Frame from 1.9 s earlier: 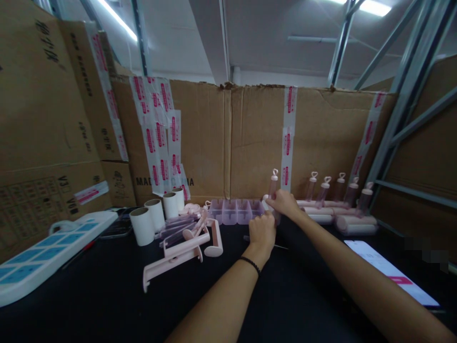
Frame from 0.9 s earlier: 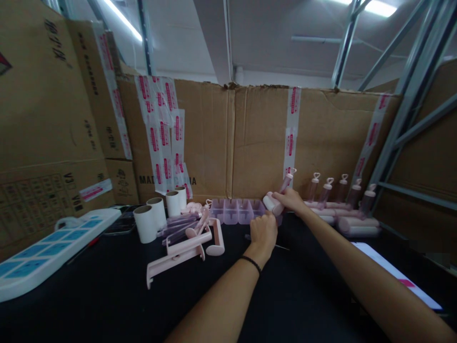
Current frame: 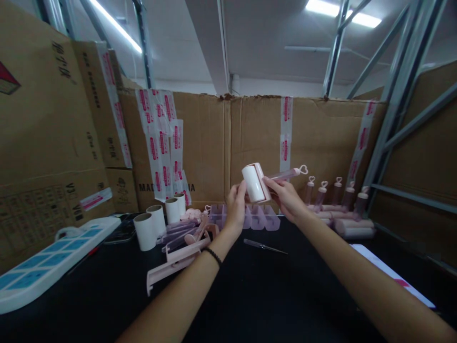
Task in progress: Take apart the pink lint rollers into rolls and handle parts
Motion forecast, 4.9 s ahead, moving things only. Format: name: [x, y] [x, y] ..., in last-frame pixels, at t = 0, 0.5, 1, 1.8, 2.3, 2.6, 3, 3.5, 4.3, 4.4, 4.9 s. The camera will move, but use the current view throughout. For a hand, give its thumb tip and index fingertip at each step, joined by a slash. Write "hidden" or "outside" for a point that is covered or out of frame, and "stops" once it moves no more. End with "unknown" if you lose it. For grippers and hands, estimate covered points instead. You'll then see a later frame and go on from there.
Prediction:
white adhesive roll: [253, 183] [214, 224] [221, 239] [243, 245] [244, 244] [242, 242] [240, 238] [239, 238] [220, 235] [221, 235] [227, 242]
pink roller frame: [263, 181] [227, 220] [234, 234] [255, 231] [261, 235] [260, 236] [259, 234] [260, 237] [241, 277] [242, 275] [236, 281]
translucent purple handle: [283, 177] [248, 213] [256, 231] hidden hidden hidden hidden hidden [269, 287] stops
pink heart-loop cap: [301, 171] [269, 204] [276, 224] hidden hidden hidden hidden hidden [298, 304] [298, 301] [297, 300]
round pink end plug: hidden hidden hidden hidden hidden hidden [250, 230] [247, 229] [221, 210] [222, 210] [231, 216]
left hand: [244, 185]/[249, 190] [225, 211]/[220, 213] [232, 228]/[227, 222] [242, 245]/[250, 223] [245, 243]/[247, 226] [246, 243]/[245, 227] [245, 245]/[245, 227] [243, 243]/[245, 220] [225, 218]/[222, 210] [226, 218]/[222, 209] [234, 226]/[229, 214]
right hand: [263, 179]/[259, 186] [260, 229]/[259, 228] [284, 200]/[281, 197] [268, 243]/[249, 219] [271, 246]/[255, 236] [266, 245]/[255, 239] [253, 248]/[254, 232] [252, 247]/[256, 233] [244, 243]/[243, 247] [243, 243]/[243, 246] [261, 244]/[262, 240]

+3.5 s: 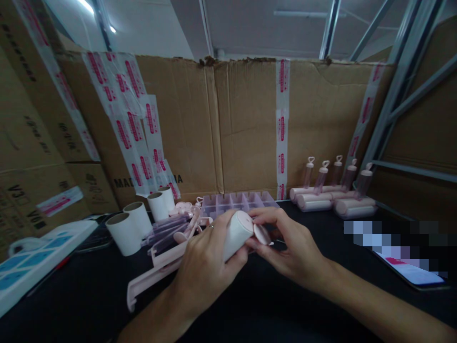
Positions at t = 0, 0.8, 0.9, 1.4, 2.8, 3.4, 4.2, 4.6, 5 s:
white adhesive roll: [234, 236] [210, 234] [211, 235] [220, 242] [236, 247] [237, 249] [209, 244] [194, 221] [198, 219]
pink roller frame: [261, 234] [240, 279] [240, 276] [234, 279] stops
pink heart-loop cap: hidden [309, 306] [307, 300] [303, 293] stops
round pink end plug: [243, 224] [209, 204] [211, 204] [222, 210] [253, 236] [244, 205] hidden hidden hidden
left hand: [239, 242]/[239, 213] [215, 213]/[211, 203] [216, 213]/[212, 202] [227, 223]/[221, 207] [251, 251]/[250, 236] [249, 260]/[243, 232] [213, 245]/[211, 222] [180, 206]/[195, 210] [184, 204]/[195, 206]
right hand: [250, 247]/[255, 230] [240, 239]/[240, 243] [240, 238]/[240, 241] [259, 236]/[261, 231] [263, 244]/[242, 228] [239, 200]/[241, 198] [199, 192]/[200, 193] [207, 253]/[206, 237] [210, 243]/[207, 232]

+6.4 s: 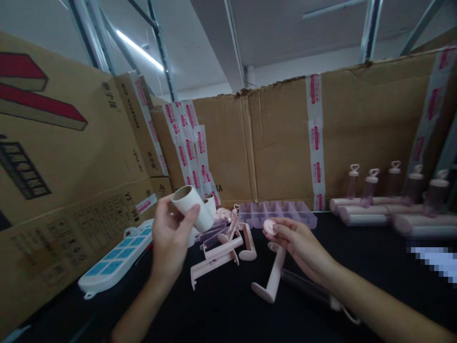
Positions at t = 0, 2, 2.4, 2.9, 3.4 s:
white adhesive roll: [193, 209] [176, 240] stops
pink roller frame: [275, 272] [275, 272] [275, 272] [266, 201] [274, 244]
translucent purple handle: [306, 286] [306, 286] [306, 286] [287, 226] [267, 249]
pink heart-loop cap: [345, 311] [345, 311] [345, 311] [302, 250] hidden
left hand: [201, 209]/[187, 200] outside outside [305, 309]/[295, 318] [276, 250]/[277, 240]
right hand: [270, 226]/[269, 224] [230, 193]/[232, 195] [290, 266]/[293, 260] [279, 229]/[284, 231] [280, 255]/[273, 243]

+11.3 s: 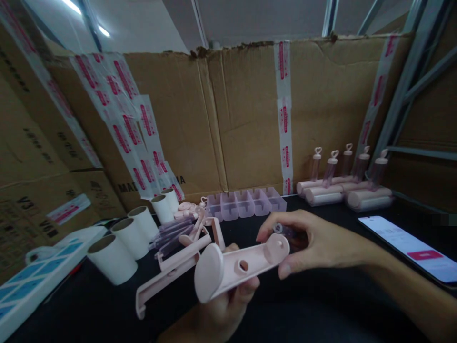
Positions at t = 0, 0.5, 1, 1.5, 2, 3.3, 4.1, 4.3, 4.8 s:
pink roller frame: [243, 267] [254, 213] [231, 238] [224, 236] stops
translucent purple handle: [234, 291] [252, 324] [225, 311] [207, 226] [233, 214] [256, 254] [201, 240] [192, 237] [174, 232]
pink heart-loop cap: hidden hidden [215, 278] [233, 234] [265, 206] [270, 227] hidden hidden hidden
clear-handled screwdriver: [282, 231] [282, 209] [277, 211] [271, 214] [287, 204] [283, 234] hidden hidden hidden
left hand: [251, 280]/[247, 268] outside/[266, 318] outside [205, 222]/[205, 212] [229, 218]/[223, 216] [271, 267]/[259, 257] [187, 210]/[193, 205] [182, 215]/[189, 210] [190, 221]/[186, 218]
right hand: [279, 284]/[262, 245] [269, 216]/[278, 216] [246, 263]/[242, 259] [261, 215]/[256, 211] [265, 203]/[266, 212] [272, 216]/[275, 237] [170, 185]/[178, 180] [172, 181]/[180, 180] [233, 203]/[236, 209]

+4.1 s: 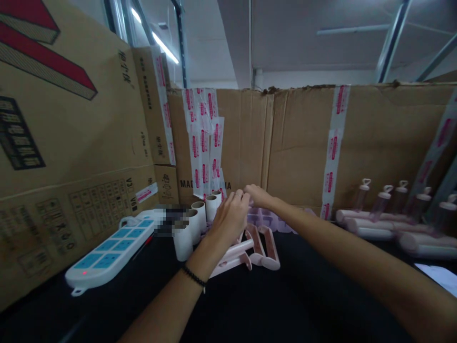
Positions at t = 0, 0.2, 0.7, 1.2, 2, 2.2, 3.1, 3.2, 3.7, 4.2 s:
translucent purple handle: [254, 236] [243, 232] [223, 225] [225, 224] hidden hidden hidden hidden hidden hidden
clear-handled screwdriver: hidden hidden hidden [308, 254] [315, 242] stops
pink lint roller: [373, 225] [373, 225] [373, 225] [373, 225] [373, 225] [368, 217] [334, 213] stops
left hand: [245, 208]/[250, 205] [236, 211]/[241, 209] [237, 219]/[233, 216] [235, 219]/[234, 217] [296, 240]/[303, 240] [318, 267]/[331, 271] [316, 265]/[326, 270] [316, 265]/[326, 270] [318, 268]/[327, 272] [319, 268]/[327, 273]
right hand: [241, 185]/[242, 182] [242, 182]/[243, 182] [286, 210]/[286, 217] [304, 255]/[291, 250] [372, 203]/[366, 202] [370, 211]/[375, 210] [334, 211]/[337, 214] [334, 214]/[337, 214] [338, 215]/[344, 216] [340, 213]/[346, 215]

